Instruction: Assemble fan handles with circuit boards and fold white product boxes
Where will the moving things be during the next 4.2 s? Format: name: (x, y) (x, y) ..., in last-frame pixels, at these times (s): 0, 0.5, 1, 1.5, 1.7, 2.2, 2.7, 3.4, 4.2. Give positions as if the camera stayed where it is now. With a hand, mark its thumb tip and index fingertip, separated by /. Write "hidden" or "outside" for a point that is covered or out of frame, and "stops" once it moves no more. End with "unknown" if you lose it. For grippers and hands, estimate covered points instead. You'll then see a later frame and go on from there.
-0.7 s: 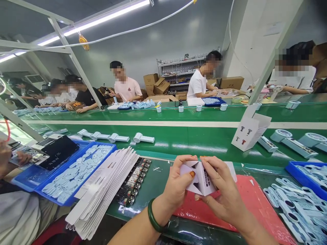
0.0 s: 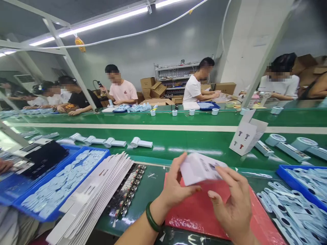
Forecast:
white product box: (202, 169) (217, 126) (230, 129) (246, 132) stops
white product box: hidden hidden hidden (93, 198) (92, 195) (94, 192) (98, 198) (187, 177) (223, 196)
left hand: (198, 190)/(181, 153) (176, 169)/(169, 154) (103, 189)/(97, 180) (94, 194)/(95, 185) (86, 195)/(91, 187) (87, 211)/(95, 197) (92, 202)/(90, 182) (185, 205)/(176, 168) (197, 197)/(201, 181)
right hand: (206, 189)/(212, 169) (208, 136)/(220, 131) unknown

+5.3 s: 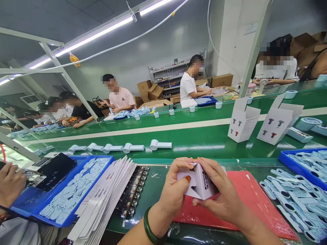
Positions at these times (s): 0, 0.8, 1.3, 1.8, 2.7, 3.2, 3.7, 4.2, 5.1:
white product box: (198, 181) (202, 135) (215, 124) (208, 131) stops
white product box: hidden hidden hidden (104, 196) (106, 193) (106, 194) (102, 198) (129, 186) (204, 180)
left hand: (192, 179)/(190, 171) (184, 161)/(179, 151) (110, 194)/(105, 186) (99, 207)/(102, 197) (97, 218)/(104, 211) (114, 212)/(111, 196) (99, 217)/(110, 197) (122, 193)/(124, 175) (190, 199)/(197, 170)
right hand: (192, 199)/(198, 161) (197, 146)/(196, 143) (212, 139)/(224, 136) unknown

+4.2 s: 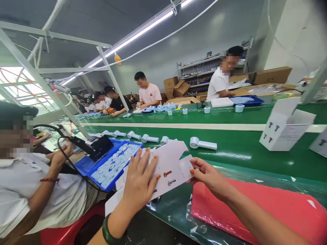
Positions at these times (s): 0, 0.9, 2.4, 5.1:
white product box: (163, 170) (235, 184) (236, 177) (290, 129)
white product box: hidden (146, 166) (146, 166) (130, 176)
left hand: (157, 174)/(160, 159) (225, 200)/(239, 173) (268, 213)/(243, 173) (148, 175)/(151, 170)
right hand: (188, 170)/(185, 165) (277, 180)/(258, 172) (278, 212)/(274, 154) (222, 151)/(218, 149)

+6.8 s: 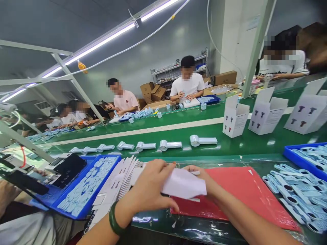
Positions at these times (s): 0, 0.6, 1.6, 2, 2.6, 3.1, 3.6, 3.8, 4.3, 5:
white product box: (179, 184) (198, 164) (199, 160) (195, 167) (187, 158) (202, 139) (224, 109) (226, 111) (244, 113) (244, 113)
light blue fan handle: (203, 140) (203, 140) (203, 140) (203, 140) (203, 140) (203, 140) (203, 140) (217, 137) (225, 138) (217, 187)
left hand: (180, 207)/(178, 165) (197, 179)/(183, 147) (190, 177)/(187, 158) (192, 165)/(188, 153) (174, 149)/(185, 135) (190, 147)/(177, 135) (211, 146)/(209, 140) (211, 136)/(212, 131) (225, 138)/(221, 132) (214, 186)/(217, 181)
right hand: (182, 175)/(180, 175) (217, 178)/(220, 159) (202, 185)/(204, 143) (194, 183)/(195, 153) (199, 174)/(203, 148) (218, 163)/(221, 149) (221, 119)/(231, 113) (224, 122)/(234, 116) (289, 180)/(290, 181) (293, 186)/(283, 184)

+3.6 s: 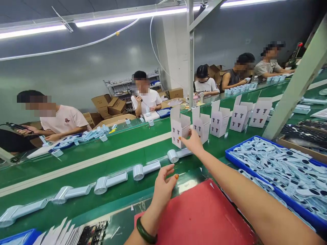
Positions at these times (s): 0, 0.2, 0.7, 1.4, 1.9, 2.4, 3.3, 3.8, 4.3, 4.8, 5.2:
white product box: (180, 129) (183, 130) (197, 135) stops
light blue fan handle: (179, 154) (181, 153) (189, 153) (199, 227) (192, 232) (192, 233) outside (188, 166) (191, 152) stops
light blue fan handle: (146, 169) (146, 169) (146, 169) (146, 169) (146, 169) (146, 169) (146, 169) (158, 164) (166, 161) (171, 185) (164, 180)
light blue handle cover with black oval: hidden hidden hidden hidden (199, 227) (199, 230) outside (192, 170) (195, 154) stops
light blue handle cover with black oval: hidden hidden hidden hidden hidden hidden hidden (220, 176) (209, 195) (210, 211) (210, 215)
left hand: (177, 173)/(174, 165) (175, 158)/(175, 151) (188, 156)/(183, 149) (189, 232)/(191, 222) outside/(195, 221) (195, 230)/(196, 227) outside/(203, 244) (179, 164)/(185, 162) (172, 157)/(168, 150) (176, 203)/(170, 184) (161, 185)/(160, 179)
right hand: (180, 137)/(187, 130) (183, 139)/(189, 131) (242, 192)/(243, 191) (244, 193)/(238, 194) (203, 218)/(201, 226) (200, 222)/(203, 228) outside/(196, 237) (219, 178)/(221, 178) (213, 198)/(203, 195) (213, 206)/(207, 204) (209, 204)/(207, 207)

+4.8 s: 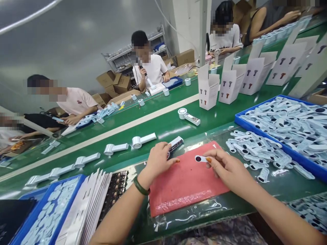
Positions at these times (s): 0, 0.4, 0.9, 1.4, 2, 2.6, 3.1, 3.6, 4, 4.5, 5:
light blue fan handle: (172, 146) (167, 143) (180, 173) (177, 173) (191, 184) (179, 119) (186, 121) stops
light blue fan handle: (144, 140) (144, 140) (144, 140) (144, 140) (144, 140) (144, 140) (159, 135) (181, 186) (178, 184) (192, 194) (194, 202)
light blue handle cover with black oval: (202, 159) (202, 163) (186, 169) (184, 172) (194, 181) (182, 121) (189, 123) stops
light blue handle cover with black oval: hidden hidden hidden hidden hidden (222, 150) (207, 168) (192, 174) (189, 179) (196, 189) (193, 191)
left hand: (177, 159)/(172, 146) (164, 147)/(164, 143) (184, 181)/(183, 173) (184, 175)/(187, 175) (189, 187)/(192, 181) (174, 120)/(179, 119) (160, 139)/(156, 135) (189, 189)/(185, 178) (184, 181)/(186, 180) (188, 198)/(191, 190) (188, 196)/(192, 191)
right hand: (208, 158)/(204, 157) (205, 157)/(203, 160) (193, 166)/(192, 168) (189, 169)/(190, 173) (194, 184)/(186, 176) (223, 151)/(218, 149) (212, 168)/(208, 169) (198, 177)/(194, 176) (191, 177)/(189, 179) (196, 194)/(187, 186) (197, 195)/(187, 186)

